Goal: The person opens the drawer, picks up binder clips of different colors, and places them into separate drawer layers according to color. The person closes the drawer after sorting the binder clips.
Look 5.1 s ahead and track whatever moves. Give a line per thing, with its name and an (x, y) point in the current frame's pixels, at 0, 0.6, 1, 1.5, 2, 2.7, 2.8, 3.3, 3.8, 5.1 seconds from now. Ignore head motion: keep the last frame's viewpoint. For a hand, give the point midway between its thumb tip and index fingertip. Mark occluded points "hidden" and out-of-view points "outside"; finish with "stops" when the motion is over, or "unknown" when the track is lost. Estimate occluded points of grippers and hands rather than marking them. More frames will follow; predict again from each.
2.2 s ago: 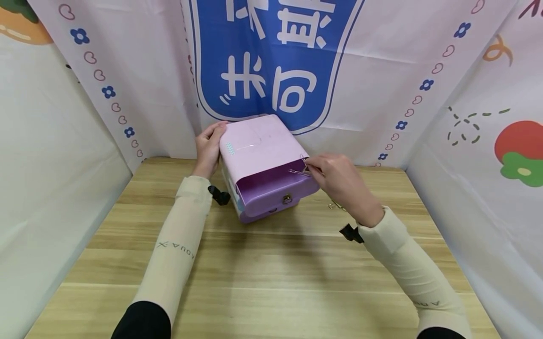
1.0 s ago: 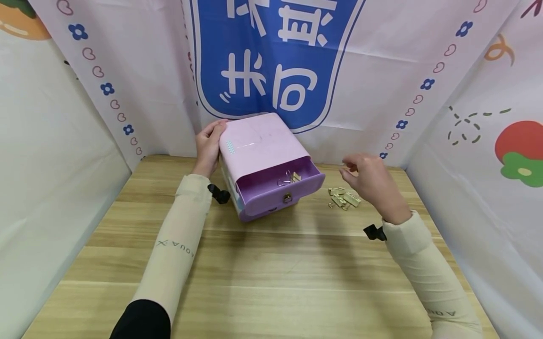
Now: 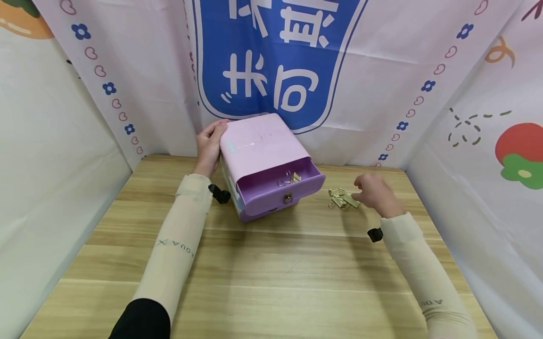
gold binder clip: (350, 201) (350, 201) (349, 199) (352, 200) (353, 197) (347, 188) (345, 186) (340, 170) (325, 157) (273, 175)
right hand: (346, 190) (343, 198) (343, 199) (347, 198) (347, 192) (340, 184) (338, 182) (335, 168) (322, 159) (268, 172)

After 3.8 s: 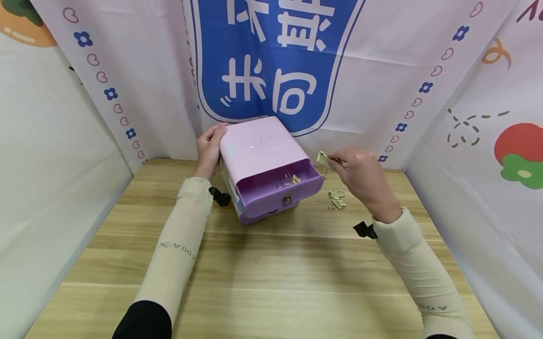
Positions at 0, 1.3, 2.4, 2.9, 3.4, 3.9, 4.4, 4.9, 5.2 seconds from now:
gold binder clip: (323, 159) (272, 177) (264, 189) stops
right hand: (320, 160) (266, 174) (281, 168) (308, 162) (321, 168) (325, 181) (327, 193) (326, 201) (327, 202)

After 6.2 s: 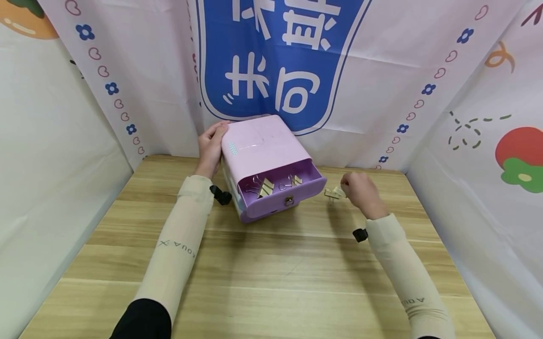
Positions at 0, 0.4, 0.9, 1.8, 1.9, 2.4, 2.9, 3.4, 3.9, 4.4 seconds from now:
gold binder clip: (340, 192) (340, 184) (338, 171) (327, 160) (324, 160) (304, 165) (281, 174) (274, 191) stops
right hand: (336, 186) (336, 177) (336, 166) (325, 156) (322, 156) (301, 160) (276, 170) (275, 169) (296, 162) (313, 165)

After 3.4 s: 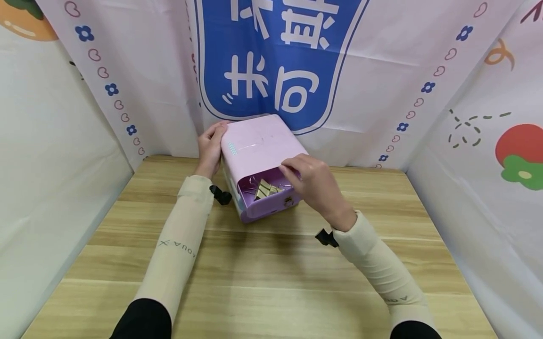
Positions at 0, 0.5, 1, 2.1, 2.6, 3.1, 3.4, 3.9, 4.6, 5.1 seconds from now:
gold binder clip: (331, 193) (331, 193) (331, 193) (331, 193) (330, 193) (330, 192) (331, 188) (329, 174) (324, 158) (319, 153)
right hand: (274, 168) (295, 161) (312, 164) (324, 190) (326, 191) (327, 189) (327, 187) (326, 172) (322, 157) (319, 151)

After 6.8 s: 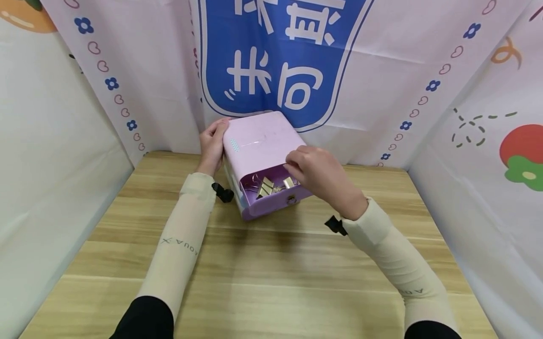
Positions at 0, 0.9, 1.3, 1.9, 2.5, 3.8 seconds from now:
purple top drawer: (285, 192) (285, 192) (285, 192) (285, 193) (283, 187) (275, 173)
right hand: (278, 167) (295, 200) (287, 210) (285, 206) (284, 198) (273, 179)

